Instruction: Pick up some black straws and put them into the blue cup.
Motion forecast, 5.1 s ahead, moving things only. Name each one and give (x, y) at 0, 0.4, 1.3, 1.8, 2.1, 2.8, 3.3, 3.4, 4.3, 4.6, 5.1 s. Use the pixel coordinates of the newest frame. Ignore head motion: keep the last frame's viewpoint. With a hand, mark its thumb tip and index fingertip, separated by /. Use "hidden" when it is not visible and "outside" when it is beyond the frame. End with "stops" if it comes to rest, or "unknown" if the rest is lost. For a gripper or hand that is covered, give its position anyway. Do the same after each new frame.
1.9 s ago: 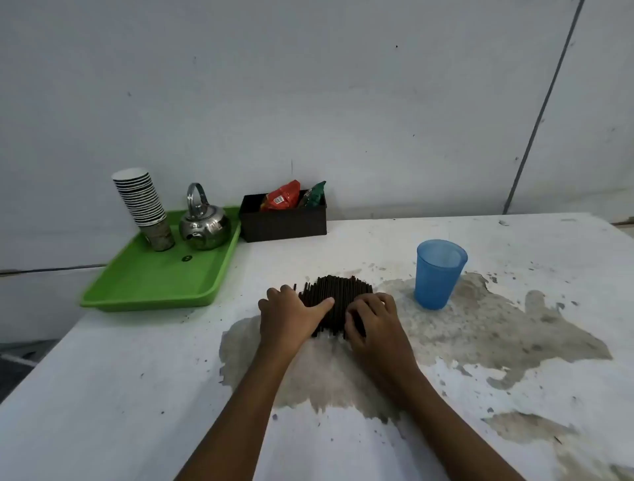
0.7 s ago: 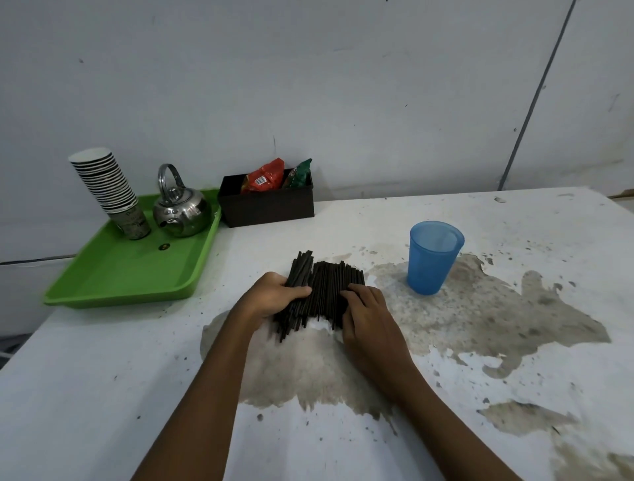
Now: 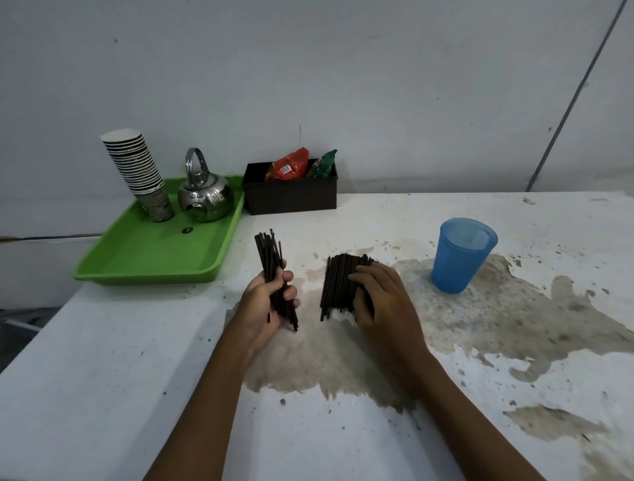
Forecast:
bundle of black straws: (276, 280) (279, 290) (274, 281) (274, 286) (278, 286) (357, 241) (430, 200) (433, 199) (450, 206) (448, 219) (457, 233)
left hand: (283, 272)/(287, 266) (289, 275)/(294, 278) (289, 273)/(293, 291) (296, 280)/(299, 275) (296, 281)/(300, 289) (373, 218)/(396, 217) (448, 175)/(472, 179) (451, 174)/(475, 178) (475, 184)/(485, 184) (487, 217)/(466, 196) (470, 215)/(454, 197)
right hand: (361, 290)/(354, 274) (303, 275)/(294, 260) (293, 263)/(273, 230) (290, 282)/(262, 249) (289, 288)/(271, 247) (462, 281)/(508, 279) (450, 270)/(483, 259) (448, 267)/(485, 257) (452, 271)/(475, 257) stops

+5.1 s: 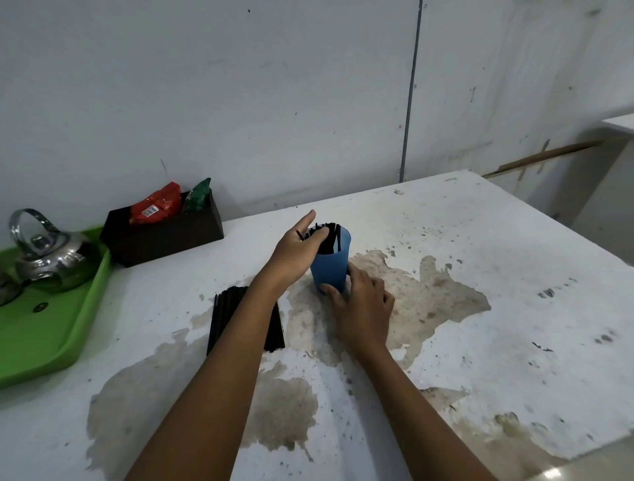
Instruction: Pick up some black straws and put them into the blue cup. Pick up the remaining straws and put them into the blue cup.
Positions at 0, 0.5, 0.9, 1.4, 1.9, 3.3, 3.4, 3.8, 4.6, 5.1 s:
bundle of black straws: (220, 317) (220, 317) (220, 317) (233, 324) (219, 330) (191, 331) (189, 333) (168, 344) (166, 348) (169, 341)
left hand: (327, 226)/(316, 209) (260, 261)/(259, 250) (262, 312)/(211, 318) (258, 314)/(228, 323) (239, 320)/(234, 331) (209, 319)/(218, 313) (207, 314)/(216, 312) (199, 313)/(200, 309) (196, 320)/(204, 327) (196, 309)/(201, 329)
right hand: (327, 280)/(348, 260) (328, 302)/(345, 305) (284, 325)/(277, 317) (303, 329)/(283, 310) (299, 325)/(281, 309) (230, 302)/(200, 270) (228, 303)/(198, 272) (213, 308)/(173, 283) (202, 317)/(151, 298) (215, 310)/(159, 290)

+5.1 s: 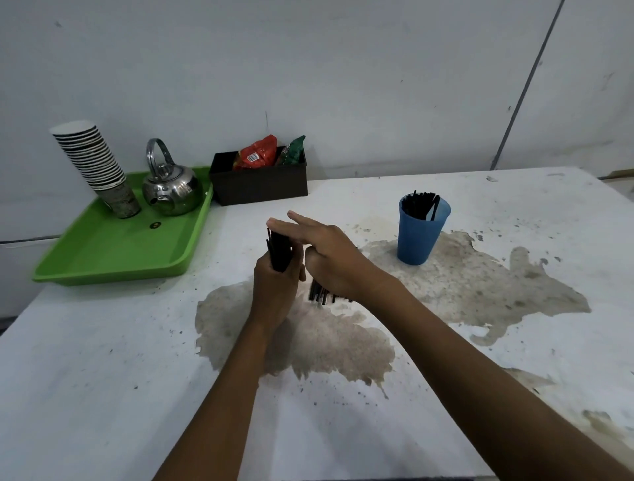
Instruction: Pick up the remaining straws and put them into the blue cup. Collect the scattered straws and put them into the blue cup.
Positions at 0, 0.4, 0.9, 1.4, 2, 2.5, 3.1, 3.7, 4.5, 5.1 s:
bundle of black straws: (281, 266) (284, 267) (299, 235) (377, 177) (420, 173) (422, 195) (425, 205) (428, 208) stops
single black straw: hidden hidden hidden (380, 242) (392, 253) stops
left hand: (296, 247)/(300, 265) (303, 251)/(305, 265) (314, 215)/(329, 218) (390, 153)/(407, 159) (434, 147)/(454, 166) (452, 193)/(438, 178) (435, 187)/(428, 166) (431, 187)/(408, 163) (377, 225)/(378, 218) (396, 248)/(388, 255)
right hand: (320, 249)/(276, 221) (311, 255)/(271, 230) (381, 272)/(387, 269) (402, 252)/(445, 236) (410, 247)/(435, 235) (412, 247)/(434, 237) (412, 246)/(435, 235) (413, 247)/(435, 236) (414, 247)/(432, 238) (413, 251)/(432, 243)

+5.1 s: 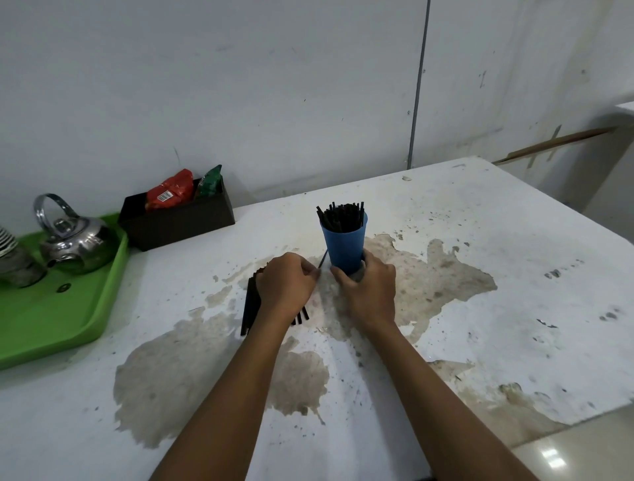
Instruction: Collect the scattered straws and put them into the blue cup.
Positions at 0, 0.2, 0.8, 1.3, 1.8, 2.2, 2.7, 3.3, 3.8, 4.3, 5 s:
bundle of black straws: (253, 303) (253, 303) (253, 303) (253, 303) (253, 303) (259, 304) (260, 300) (243, 297) (205, 286) (209, 292) (214, 294)
small bundle of black straws: (300, 315) (300, 315) (300, 315) (300, 315) (300, 315) (300, 315) (272, 302) (255, 312) stops
left hand: (320, 264)/(315, 271) (303, 276)/(302, 288) (309, 272)/(300, 280) (310, 279)/(298, 287) (245, 294)/(241, 309) (297, 283)/(253, 298) (286, 291)/(249, 294) (263, 287)/(254, 300) (222, 279)/(230, 266) (235, 288)/(241, 281) (239, 280)/(238, 268)
right hand: (334, 264)/(352, 252) (342, 273)/(362, 256) (333, 295)/(327, 293) (340, 296)/(335, 292) (298, 299)/(296, 292) (312, 293)/(298, 286) (323, 295)/(306, 283) (321, 292)/(305, 284) (303, 294)/(280, 279) (251, 275)/(217, 238) (246, 281)/(214, 253)

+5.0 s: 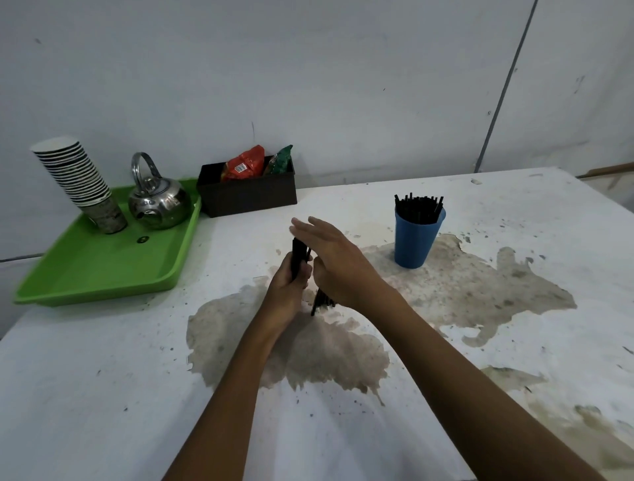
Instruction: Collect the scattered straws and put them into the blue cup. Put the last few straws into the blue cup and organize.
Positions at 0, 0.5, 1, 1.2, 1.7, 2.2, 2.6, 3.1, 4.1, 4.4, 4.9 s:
bundle of black straws: (299, 262) (328, 222) (404, 148) (421, 151) (420, 182) (414, 178) (414, 188) (433, 199) (429, 216) stops
small bundle of black straws: (323, 299) (323, 299) (323, 299) (323, 299) (323, 299) (323, 299) (323, 299) (323, 299) (323, 299) (323, 299) (345, 282)
single black straw: hidden hidden hidden hidden hidden (414, 255) (414, 255) (414, 255) (414, 255) (414, 255) (393, 253)
left hand: (311, 256)/(312, 243) (331, 218)/(341, 219) (402, 138)/(414, 142) (422, 140)/(436, 151) (426, 170)/(449, 176) (420, 168)/(432, 171) (422, 179)/(425, 180) (433, 185)/(443, 185) (428, 225)/(404, 199) (425, 245)/(399, 207) (344, 266)/(323, 274)
right hand: (320, 257)/(293, 226) (401, 264)/(432, 264) (404, 252)/(434, 248) (410, 253)/(435, 249) (411, 255)/(435, 250) (411, 255)/(434, 251) (411, 254)/(435, 251) (408, 253)/(435, 251) (404, 240)/(426, 224) (411, 248)/(440, 235) (387, 271)/(386, 262)

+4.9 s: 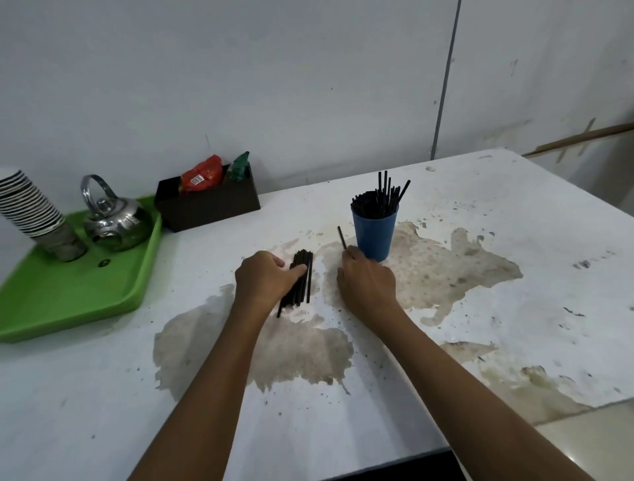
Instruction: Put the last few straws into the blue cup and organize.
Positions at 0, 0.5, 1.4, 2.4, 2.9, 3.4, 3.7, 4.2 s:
small bundle of black straws: (297, 280) (297, 278) (296, 267) (269, 247) (282, 256) (294, 268) (297, 249) (295, 260)
single black straw: (345, 246) (328, 264) (335, 254) (332, 249) (333, 249) (336, 250) (327, 253) (327, 253)
single black straw: hidden hidden hidden (300, 282) (300, 282) (311, 272) (304, 261) (302, 255)
left hand: (305, 264)/(286, 275) (318, 270)/(286, 271) (287, 289)/(288, 276) (273, 240)/(283, 233) (284, 255)/(295, 253) (313, 266)/(296, 281) (302, 241)/(313, 255) (298, 248)/(307, 244)
right hand: (347, 264)/(347, 256) (335, 265)/(337, 260) (348, 262)/(343, 264) (337, 258)/(336, 261) (333, 259)/(334, 261) (334, 260)/(336, 261) (326, 262)/(327, 263) (326, 266)/(327, 265)

